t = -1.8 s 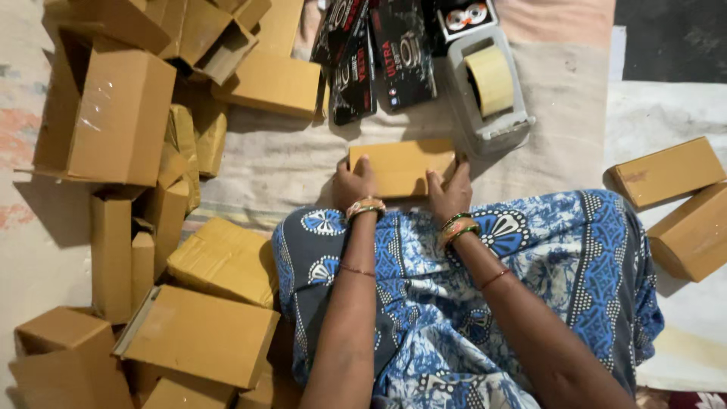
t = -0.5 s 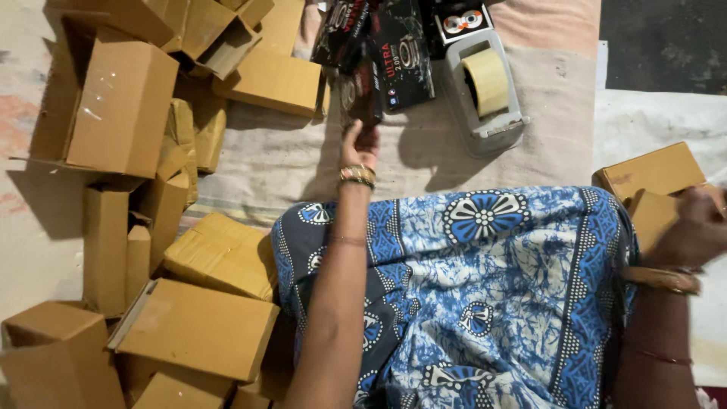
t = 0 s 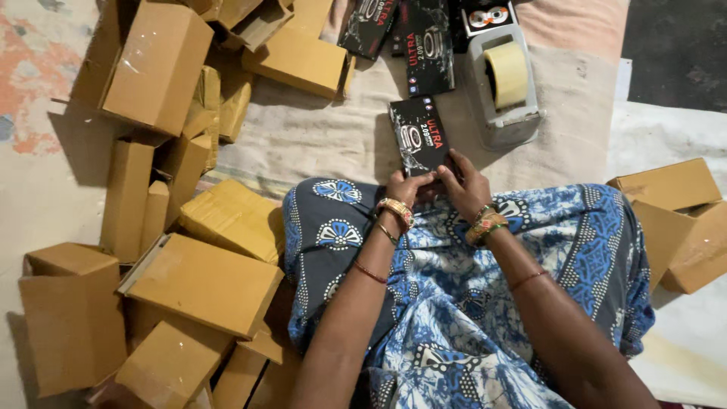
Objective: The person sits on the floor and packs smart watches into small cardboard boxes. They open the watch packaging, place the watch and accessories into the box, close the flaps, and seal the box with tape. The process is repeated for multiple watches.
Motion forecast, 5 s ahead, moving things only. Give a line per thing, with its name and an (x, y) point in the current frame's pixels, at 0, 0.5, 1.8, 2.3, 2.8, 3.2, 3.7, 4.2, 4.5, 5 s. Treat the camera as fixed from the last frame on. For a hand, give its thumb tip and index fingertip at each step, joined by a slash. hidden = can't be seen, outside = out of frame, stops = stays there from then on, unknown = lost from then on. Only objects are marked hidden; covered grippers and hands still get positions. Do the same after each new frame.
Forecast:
black ULTRA smart watch box lid: (419, 135) (429, 134) (444, 99) (404, 138) stops
white watch box tray: hidden (412, 136) (344, 114) (391, 109) (385, 117) (387, 114) (427, 94) (395, 95) stops
smart watch body: hidden hidden (307, 106) (372, 95) (370, 104) (369, 110) (367, 119) (381, 114) (382, 116) (383, 124)
black ribbed watch strap: hidden hidden hidden hidden hidden hidden (377, 141) (385, 141) (384, 140) (390, 123)
black watch strap with buckle: hidden hidden (358, 116) (416, 126) (400, 135) (387, 143) (370, 152) (377, 153) stops
white charging cable: hidden hidden hidden hidden hidden hidden (386, 141) (394, 141) (396, 141) (397, 156)
white paper leaflet with QR codes: hidden hidden (350, 138) (391, 139) (395, 148) (399, 156) (403, 166) (405, 171) (409, 172) (403, 178)
left hand: (429, 175)/(427, 171) (413, 168)/(421, 158) (350, 135)/(337, 126) (392, 141)/(388, 126) (356, 123)/(374, 109) (349, 128)/(378, 108) (341, 124)/(356, 103) (347, 122)/(371, 101) (351, 119)/(374, 99) (348, 125)/(376, 113)
right hand: (438, 167)/(451, 150) (429, 169)/(450, 139) (449, 136)/(465, 107) (441, 141)/(436, 130) (398, 176)/(407, 136) (414, 159)/(408, 137) (477, 125)/(478, 115) (450, 142)/(465, 118) (404, 173)/(413, 151) (428, 149)/(430, 146)

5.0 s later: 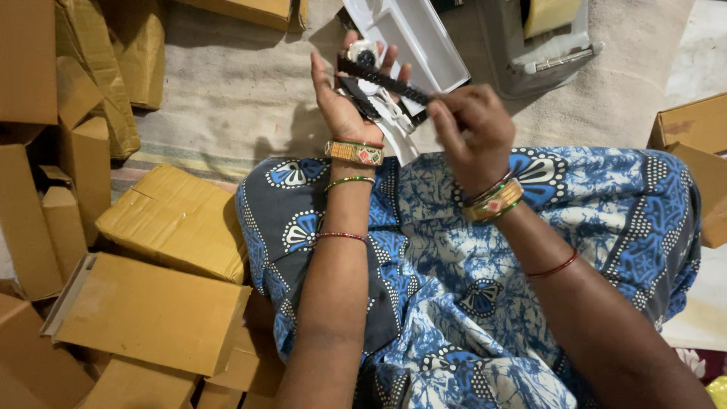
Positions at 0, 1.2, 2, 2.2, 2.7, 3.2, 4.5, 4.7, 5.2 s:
smart watch body: (363, 56) (352, 61) (380, 71) (370, 76) (364, 70) (360, 68) (334, 70) (337, 69) (342, 64)
black ribbed watch strap: (384, 82) (413, 39) (413, 39) (413, 39) hidden hidden hidden hidden hidden
black watch strap with buckle: (359, 99) (351, 102) (406, 41) (426, 46) (414, 36) stops
white charging cable: (386, 105) (370, 100) (385, 105) (377, 106) (376, 108) (374, 107) (402, 66) (389, 54) (389, 54)
white paper leaflet with QR codes: (395, 136) (386, 142) (382, 135) (384, 137) (385, 136) (383, 133) (376, 115) stops
left hand: (311, 60)/(351, 36) (326, 63)/(337, 37) (336, 59)/(375, 51) (352, 65)/(365, 49) (364, 79)/(357, 49) (362, 82)/(353, 47) (312, 77)/(321, 48) (314, 74)/(325, 46) (317, 70)/(329, 41)
right hand: (436, 107)/(438, 100) (437, 82)/(448, 70) (439, 77)/(444, 70) (450, 70)/(463, 58) (459, 81)/(457, 59) (466, 92)/(449, 68) (426, 92)/(428, 80) (425, 99)/(425, 73) (390, 152)/(392, 120)

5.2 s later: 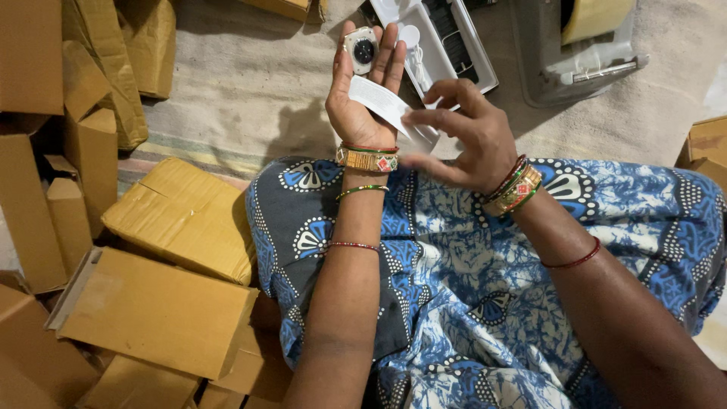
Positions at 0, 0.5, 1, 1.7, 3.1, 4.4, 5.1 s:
white watch box tray: (437, 43) (437, 43) (437, 43) (437, 43) (437, 43) (395, 30) (402, 28)
smart watch body: (362, 50) (370, 49) (381, 73) (470, 85) (446, 64) outside outside
black watch strap with buckle: (454, 45) (454, 45) (454, 45) (454, 45) (454, 45) (419, 33) (427, 28)
white charging cable: (416, 57) (416, 57) (416, 57) (416, 57) (416, 57) (392, 59) (388, 46)
white paper leaflet with QR codes: (393, 111) (529, 18) (484, 39) hidden (444, 129) (444, 129) (535, 59)
left hand: (336, 55)/(350, 23) (359, 48)/(373, 38) (314, 41)/(376, 17) (454, 88)/(487, 23) (425, 53)/(408, 45) (416, 75)/(396, 68) (405, 64)/(386, 38)
right hand: (411, 151)/(415, 116) (552, 26)/(546, 32) (522, 48)/(520, 49) (513, 63)/(453, 60) (453, 63)/(451, 54) (481, 48)/(490, 41) (564, 84)/(568, 82)

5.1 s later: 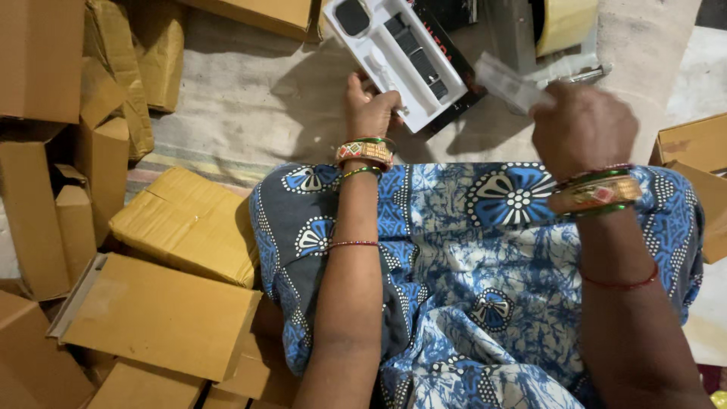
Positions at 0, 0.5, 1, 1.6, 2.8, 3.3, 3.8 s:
black ULTRA smart watch box lid: (449, 70) (449, 70) (449, 70) (451, 51) (383, 79) (401, 78) (474, 55)
white watch box tray: (395, 57) (424, 64) (391, 57) (341, 54) (373, 95) hidden hidden
smart watch body: (351, 16) (396, 18) (337, 17) (286, 27) hidden hidden hidden
black watch strap with buckle: (417, 57) (421, 59) (426, 62) (379, 51) hidden hidden hidden
white charging cable: (382, 75) (417, 80) (368, 63) (327, 67) hidden hidden hidden
white paper leaflet with QR codes: (511, 85) (445, 51) (392, 51) (346, 52) hidden hidden hidden
left hand: (396, 94)/(378, 71) (430, 108)/(414, 78) (390, 93)/(374, 69) (358, 93)/(333, 71) (319, 70)/(355, 41) (328, 55)/(340, 40) (315, 26)/outside
right hand: (539, 108)/(543, 106) (448, 81)/(468, 60) (484, 74)/(496, 49) (441, 111)/(486, 34) (406, 161)/(415, 90) (435, 137)/(461, 62) (520, 96)/(533, 72)

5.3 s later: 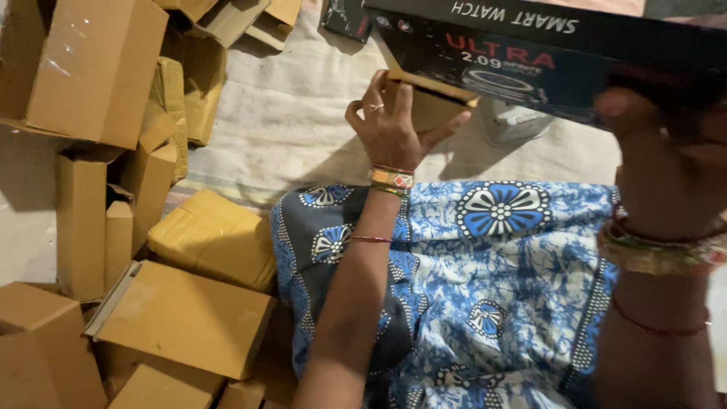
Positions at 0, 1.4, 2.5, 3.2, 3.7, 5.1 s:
black ULTRA smart watch box lid: (545, 59) (545, 72) (435, 70) hidden hidden hidden
small brown cardboard box: (429, 105) (451, 101) (422, 92) (416, 100) (413, 99) (432, 103)
left hand: (466, 115)/(409, 78) (449, 99)/(434, 54) (400, 73)/(389, 58) (398, 83)/(397, 49) (398, 90)/(397, 73) (415, 83)/(410, 75)
right hand: (603, 104)/(627, 81) (575, 109)/(585, 77) (477, 75)/(478, 48) (458, 88)/(461, 65) (443, 112)/(444, 75) (533, 104)/(555, 103)

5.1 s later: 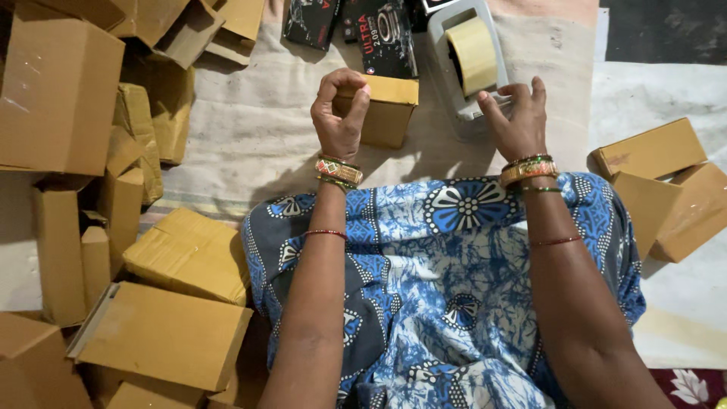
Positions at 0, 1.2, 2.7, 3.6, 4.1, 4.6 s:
left hand: (364, 91)/(358, 85) (374, 81)/(371, 75) (376, 89)/(369, 69) (389, 90)/(376, 82) (353, 72)/(355, 58) (387, 95)/(378, 83)
right hand: (484, 97)/(506, 94) (530, 136)/(536, 137) (386, 87)/(402, 53) (400, 100)/(414, 85) (394, 77)/(385, 63) (395, 99)/(395, 82)

